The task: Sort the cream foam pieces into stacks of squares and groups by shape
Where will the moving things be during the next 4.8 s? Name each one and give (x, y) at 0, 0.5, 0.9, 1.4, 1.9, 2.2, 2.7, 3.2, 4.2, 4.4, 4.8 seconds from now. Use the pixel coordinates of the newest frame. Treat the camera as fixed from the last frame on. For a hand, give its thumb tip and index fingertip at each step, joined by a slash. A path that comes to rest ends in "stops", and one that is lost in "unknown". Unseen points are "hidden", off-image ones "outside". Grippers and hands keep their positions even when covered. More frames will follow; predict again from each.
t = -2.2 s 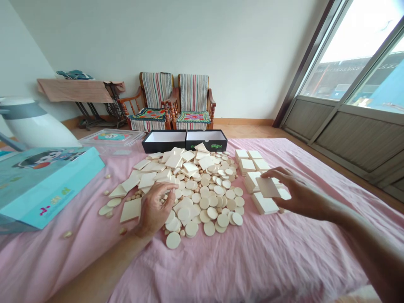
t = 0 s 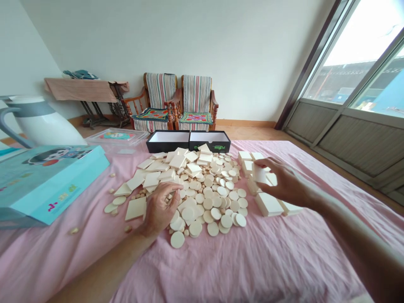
cream foam square: (260, 174) (295, 202) (292, 201) (289, 200) (286, 199) (286, 199) (286, 199) (286, 199) hidden hidden hidden
cream foam square: hidden hidden hidden hidden (205, 159) (205, 159) (203, 169) (204, 171) (286, 203) (289, 199) (289, 199)
right hand: (258, 181)/(254, 166) (303, 210)/(281, 193) (297, 208)/(277, 191) (266, 187)/(258, 179) (210, 152)/(208, 153) (206, 153)/(209, 156) (211, 168)/(210, 167) (210, 176)/(198, 165) (276, 212)/(267, 191) (274, 203)/(268, 186) (214, 173)/(209, 166)

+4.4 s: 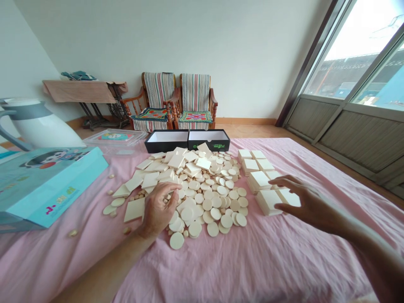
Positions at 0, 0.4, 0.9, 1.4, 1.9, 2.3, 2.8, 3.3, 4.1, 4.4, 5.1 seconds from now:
cream foam square: (203, 163) (203, 163) (211, 161) (299, 193) (293, 195) stops
cream foam square: (203, 148) (203, 148) (203, 148) (203, 148) (203, 148) (203, 148) (201, 149) (217, 146) (272, 197) (270, 195) (265, 195)
right hand: (274, 202)/(268, 185) (213, 172)/(209, 165) (212, 167)/(215, 159) (294, 198)/(304, 193) (287, 198)/(299, 196) (234, 167)/(234, 160) (207, 148)/(202, 148) (223, 143)/(220, 142) (276, 179)/(275, 179) (262, 195)/(274, 184) (250, 186)/(258, 175)

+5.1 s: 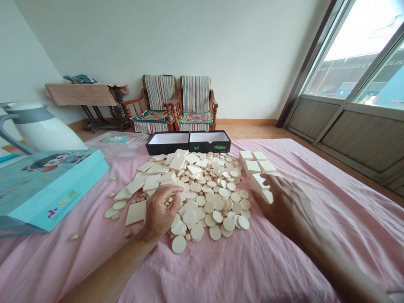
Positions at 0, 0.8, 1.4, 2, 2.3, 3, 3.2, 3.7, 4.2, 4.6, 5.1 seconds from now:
cream foam square: (268, 197) (276, 200) stops
cream foam square: (194, 169) (181, 166) (299, 188) (297, 196) stops
small bunch of cream foam squares: hidden hidden hidden hidden hidden (194, 158) (194, 158) (194, 157) (193, 156) (193, 158) (232, 157)
left hand: (177, 194)/(183, 191) (175, 193)/(181, 191) (177, 193)/(182, 190) (176, 192)/(182, 189) (170, 188)/(175, 186) (169, 188)/(175, 186) (169, 189)/(175, 187) stops
right hand: (253, 188)/(260, 177) (181, 173)/(185, 164) (302, 196)/(288, 181) (296, 192)/(282, 175) (228, 188)/(218, 182) (192, 172)/(198, 169) (198, 175)/(203, 173) unknown

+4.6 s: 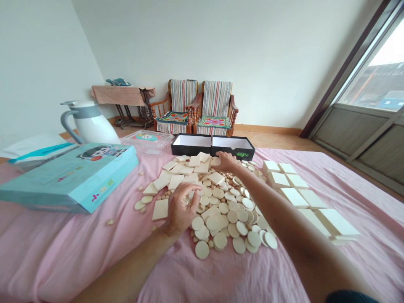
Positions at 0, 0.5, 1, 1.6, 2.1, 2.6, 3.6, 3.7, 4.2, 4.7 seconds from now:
small bunch of cream foam squares: (215, 162) (262, 166) (250, 200) (229, 211) (229, 209) (231, 211) (248, 228) (256, 234) (325, 266) (295, 245)
left hand: (197, 192)/(202, 190) (198, 192)/(203, 190) (235, 204)/(232, 194) (229, 211)/(225, 205) (213, 202)/(212, 197) (231, 209)/(227, 208) (214, 202)/(213, 198) (215, 203)/(215, 198) (276, 258)/(275, 232) (258, 213)/(264, 210)
right hand: (214, 168)/(216, 156) (261, 176)/(256, 159) (252, 213)/(240, 186) (232, 224)/(225, 196) (232, 222)/(226, 196) (232, 224)/(227, 197) (253, 246)/(241, 213) (262, 252)/(249, 219) (317, 274)/(314, 245) (296, 258)/(290, 226)

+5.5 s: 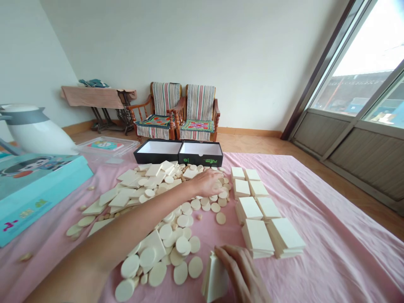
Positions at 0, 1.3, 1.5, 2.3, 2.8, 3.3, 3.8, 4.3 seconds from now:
small bunch of cream foam squares: (215, 278) (219, 174) (220, 177) (236, 173) (218, 178) (221, 175) (222, 179) (222, 179)
left hand: (221, 190)/(223, 180) (183, 200)/(186, 196) (193, 204)/(196, 192) (217, 222)/(218, 215) (188, 206)/(192, 207) (172, 211)/(177, 214) (165, 211)/(173, 212) (154, 215)/(165, 213)
right hand: (219, 285)/(216, 250) (221, 181)/(219, 170) (221, 183)/(221, 173) (232, 179)/(234, 167) (222, 186)/(222, 176) (223, 183)/(221, 173) (205, 174)/(202, 166) (171, 169)/(158, 165)

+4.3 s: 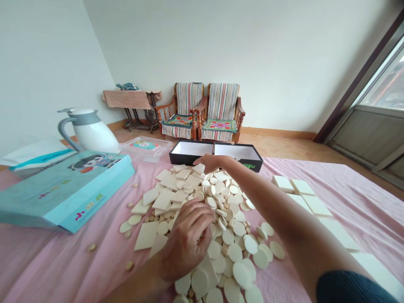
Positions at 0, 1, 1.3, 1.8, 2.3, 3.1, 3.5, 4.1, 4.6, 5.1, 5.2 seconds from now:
cream foam square: (199, 168) (250, 207) (250, 204) (265, 184) (265, 184) (263, 183) hidden hidden hidden hidden hidden
cream foam square: hidden hidden hidden hidden hidden hidden hidden (224, 165) (266, 177) (264, 181) (265, 181)
right hand: (208, 171)/(193, 166) (255, 201)/(245, 194) (251, 210)/(245, 193) (256, 177)/(258, 172) (259, 179)/(257, 171) (264, 194)/(257, 179) (227, 179)/(228, 174) (233, 181)/(226, 168) (273, 186)/(261, 172) (273, 190)/(260, 177) (271, 190)/(260, 176)

